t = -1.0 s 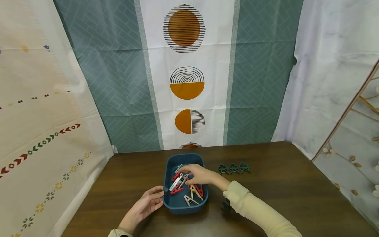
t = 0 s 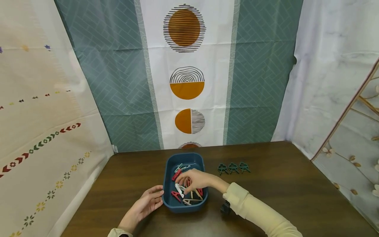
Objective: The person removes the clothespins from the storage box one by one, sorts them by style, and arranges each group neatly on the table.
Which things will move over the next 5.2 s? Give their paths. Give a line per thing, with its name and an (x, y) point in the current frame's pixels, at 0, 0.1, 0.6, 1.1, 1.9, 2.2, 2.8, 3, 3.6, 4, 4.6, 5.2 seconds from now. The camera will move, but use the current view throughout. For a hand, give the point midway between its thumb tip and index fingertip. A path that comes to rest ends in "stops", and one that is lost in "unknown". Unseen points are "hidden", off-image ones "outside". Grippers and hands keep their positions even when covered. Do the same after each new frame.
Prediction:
white clothespin: (179, 189) (179, 189) (178, 188) (177, 186) (174, 185) (178, 179) (188, 173) (194, 171) (212, 170) (220, 174) (225, 182) (223, 185)
right hand: (178, 190) (178, 188) (174, 190) (173, 189) (169, 189) (173, 184) (183, 177) (188, 175) (206, 174) (215, 178) (220, 186) (217, 178)

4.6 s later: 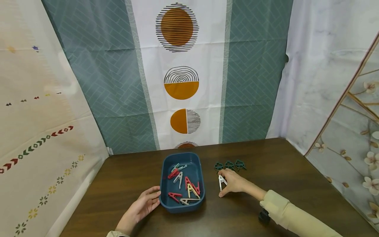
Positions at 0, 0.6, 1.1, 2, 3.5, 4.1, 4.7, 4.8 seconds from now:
right hand: (217, 185) (214, 177) (205, 174) (198, 174) (182, 183) (181, 177) stops

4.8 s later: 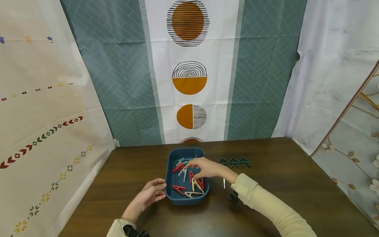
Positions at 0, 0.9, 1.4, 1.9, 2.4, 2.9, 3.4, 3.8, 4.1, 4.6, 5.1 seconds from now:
light gray clothespin: (184, 173) (184, 173) (181, 176) (179, 174) (183, 178) (183, 177) (182, 176) (185, 172) (191, 167) (207, 165) (225, 171)
right hand: (187, 174) (183, 171) (183, 175) (180, 169) (182, 173) (180, 177) (180, 179) (182, 173) (189, 168) (205, 165) (224, 171)

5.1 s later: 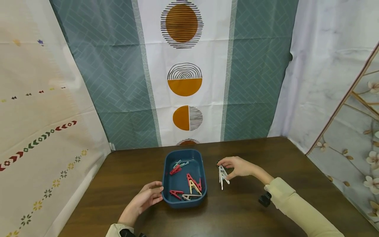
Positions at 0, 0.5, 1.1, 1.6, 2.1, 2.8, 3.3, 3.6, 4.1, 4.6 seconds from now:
light gray clothespin: (222, 172) (233, 177) stops
right hand: (221, 172) (231, 177) (231, 176) (214, 170) (196, 165) (182, 167) (180, 168) stops

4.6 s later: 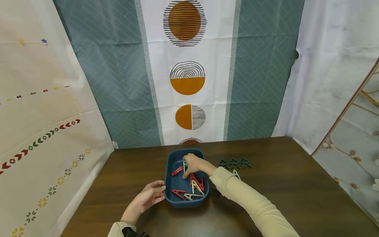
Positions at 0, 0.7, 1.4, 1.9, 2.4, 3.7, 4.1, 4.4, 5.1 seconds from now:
mint green clothespin: (185, 165) (204, 155) (235, 169) (246, 176) stops
beige clothespin: (191, 196) (191, 196) (191, 196) (191, 196) (191, 196) (188, 196) (185, 187) (185, 186) (189, 190)
right hand: (180, 169) (198, 157) (230, 170) (241, 179) (221, 169) (185, 197) (179, 188) (180, 181) (184, 188)

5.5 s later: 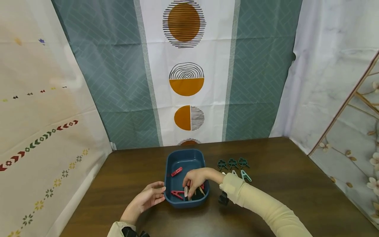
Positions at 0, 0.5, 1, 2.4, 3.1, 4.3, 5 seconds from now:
beige clothespin: (187, 192) (189, 191) (195, 178) (254, 175) stops
right hand: (184, 193) (183, 193) (192, 176) (252, 174) (227, 163) (192, 181) (190, 190)

